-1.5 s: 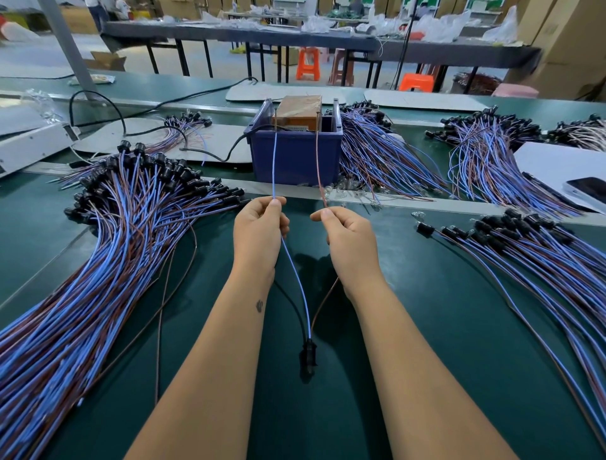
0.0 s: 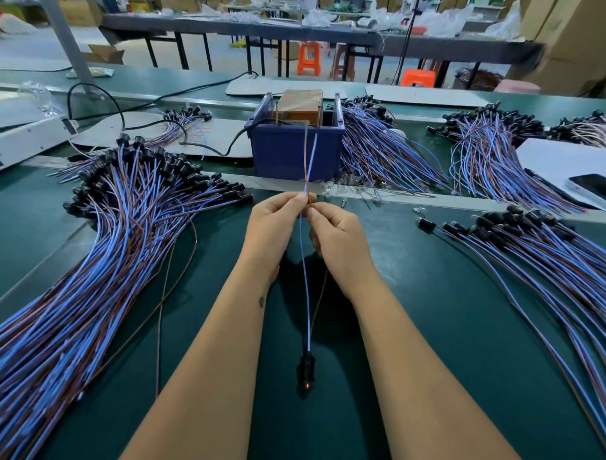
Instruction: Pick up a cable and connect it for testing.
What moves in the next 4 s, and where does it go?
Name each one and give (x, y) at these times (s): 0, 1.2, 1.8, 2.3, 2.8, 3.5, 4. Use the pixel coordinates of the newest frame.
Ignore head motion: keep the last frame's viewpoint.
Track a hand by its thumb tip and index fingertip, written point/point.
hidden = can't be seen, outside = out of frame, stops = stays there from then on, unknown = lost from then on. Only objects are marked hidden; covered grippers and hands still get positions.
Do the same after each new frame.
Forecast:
blue and brown cable with bulb socket: (303, 247) (370, 271) (452, 311) (533, 316) (505, 312) stops
blue and brown cable with bulb socket: hidden hidden hidden hidden (176, 234) (190, 222) (278, 209)
left hand: (303, 196)/(315, 198) (334, 263)/(359, 259) (403, 269)/(418, 254) (417, 264)/(441, 261) (222, 216)/(238, 209) (235, 190)/(256, 188) (336, 195)/(361, 228)
right hand: (308, 208)/(294, 212) (361, 213)/(353, 219) (430, 257)/(434, 258) (445, 232)/(455, 225) (325, 228)/(325, 230) (324, 214)/(316, 221) (355, 188)/(305, 203)

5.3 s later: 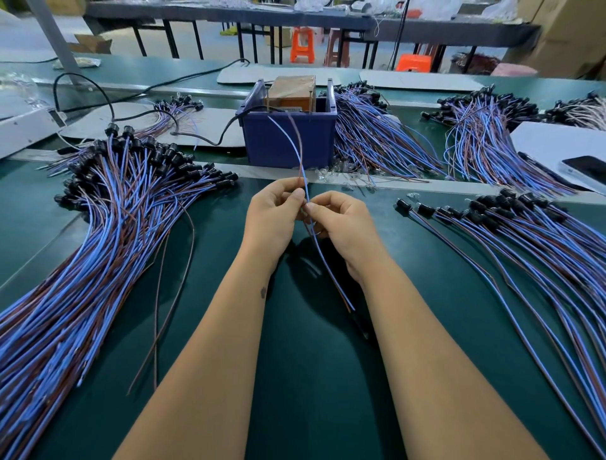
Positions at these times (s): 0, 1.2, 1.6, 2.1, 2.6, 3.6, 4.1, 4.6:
blue and brown cable with bulb socket: (311, 228) (337, 230) (335, 230) (334, 231) (321, 230) (343, 206) (393, 276) (436, 316)
left hand: (299, 192)/(306, 182) (262, 193)/(273, 183) (257, 192)/(269, 180) (258, 192)/(269, 181) (291, 186)/(304, 181) (325, 216)/(326, 214) (357, 273)/(387, 272) (425, 305)/(427, 299)
right hand: (306, 205)/(304, 210) (337, 208)/(337, 208) (336, 209)/(334, 209) (335, 209)/(334, 209) (320, 207)/(317, 204) (386, 172)/(364, 194) (374, 211)/(374, 216) (402, 236)/(408, 231)

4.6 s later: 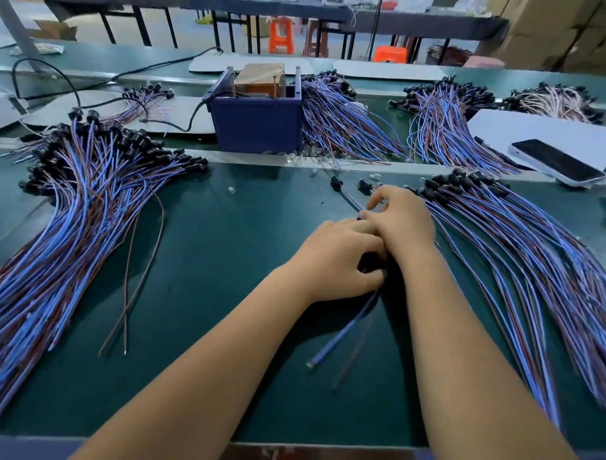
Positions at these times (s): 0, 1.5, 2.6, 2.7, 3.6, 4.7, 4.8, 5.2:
blue and brown cable with bulb socket: (383, 275) (438, 241) stops
blue and brown cable with bulb socket: hidden (150, 199) (238, 166) (266, 152) (275, 190) (263, 199) (266, 199) (254, 211)
left hand: (379, 270)/(381, 265) (212, 186)/(195, 182) (332, 187)/(346, 183) (328, 203)/(344, 203) (218, 158)/(239, 167) (257, 174)/(266, 179) (261, 175)/(271, 179) (243, 169)/(254, 169)
right hand: (362, 213)/(367, 207) (259, 196)/(250, 204) (309, 153)/(285, 154) (310, 153)/(299, 154) (266, 179)/(261, 163) (266, 188)/(263, 194) (266, 186)/(263, 194) (277, 185)/(273, 177)

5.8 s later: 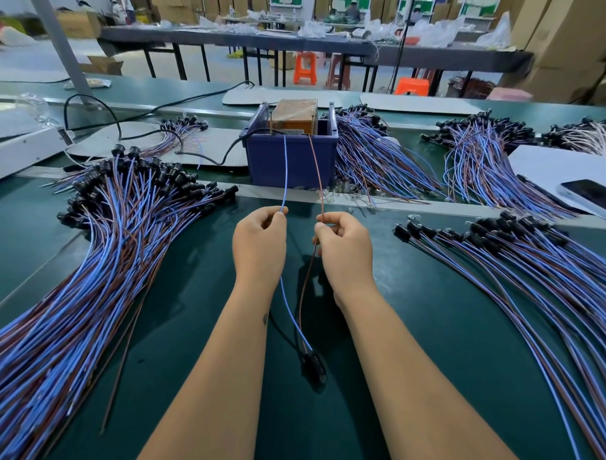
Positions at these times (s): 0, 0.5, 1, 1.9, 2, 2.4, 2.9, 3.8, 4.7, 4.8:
blue and brown cable with bulb socket: (283, 256) (276, 255) (274, 255) (294, 247) (286, 238) (340, 237) (425, 310) (512, 321) hidden hidden
left hand: (275, 215)/(291, 208) (268, 212)/(282, 204) (263, 210)/(277, 202) (276, 204)/(279, 211) (265, 204)/(265, 211) (333, 246)/(333, 239) (365, 270)/(380, 271) (342, 270)/(375, 271) (235, 231)/(239, 226) (227, 233)/(228, 227)
right hand: (320, 224)/(315, 218) (324, 225)/(319, 219) (325, 224)/(321, 217) (292, 242)/(283, 197) (273, 245)/(274, 195) (361, 209)/(349, 214) (381, 239)/(375, 255) (409, 252)/(421, 241) (301, 241)/(298, 237) (301, 242)/(297, 238)

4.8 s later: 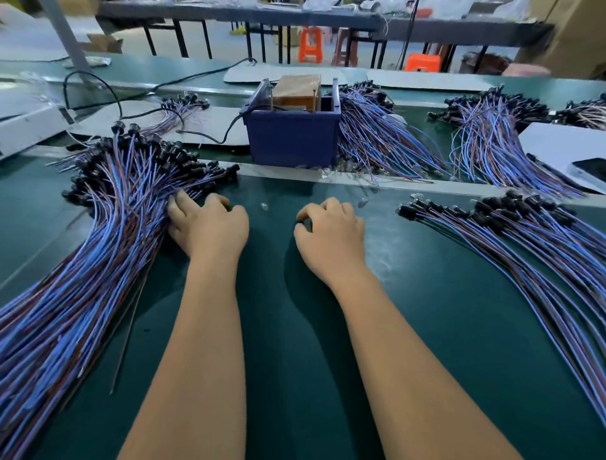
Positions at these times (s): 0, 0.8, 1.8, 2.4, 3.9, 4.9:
blue and brown cable with bulb socket: hidden (166, 239) (318, 177) (292, 227) (316, 229) (321, 228)
left hand: (229, 211)/(229, 205) (211, 212)/(205, 196) (338, 204)/(357, 214) (273, 187)/(284, 186) (293, 201)/(303, 193) (278, 187)/(286, 186)
right hand: (302, 220)/(298, 217) (302, 220)/(296, 220) (327, 193)/(329, 196) (295, 235)/(285, 222) (317, 198)/(315, 202) (314, 193)/(309, 199)

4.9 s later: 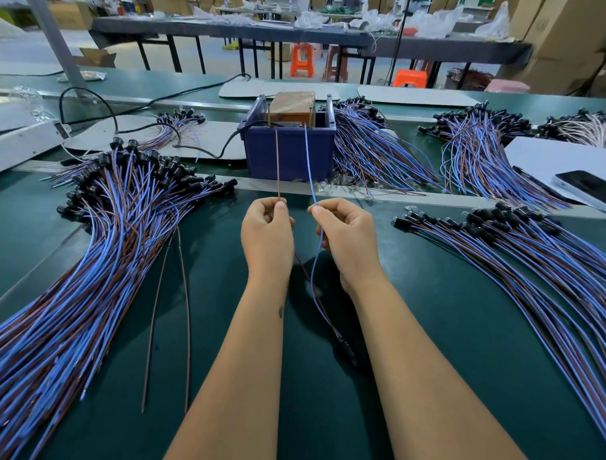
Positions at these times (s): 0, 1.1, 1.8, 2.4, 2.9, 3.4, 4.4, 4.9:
blue and brown cable with bulb socket: (319, 242) (316, 241) (311, 245) (316, 208) (370, 247) (479, 294) hidden hidden
left hand: (276, 202)/(285, 200) (269, 202)/(278, 198) (290, 198)/(303, 199) (279, 196)/(279, 207) (351, 258)/(371, 244) (341, 241)/(364, 246) (237, 232)/(227, 231) (239, 215)/(227, 205)
right hand: (313, 207)/(308, 213) (310, 206)/(304, 205) (301, 213)/(293, 213) (297, 204)/(291, 189) (365, 208)/(353, 218) (470, 254)/(473, 263) (307, 235)/(306, 233) (313, 232)/(307, 235)

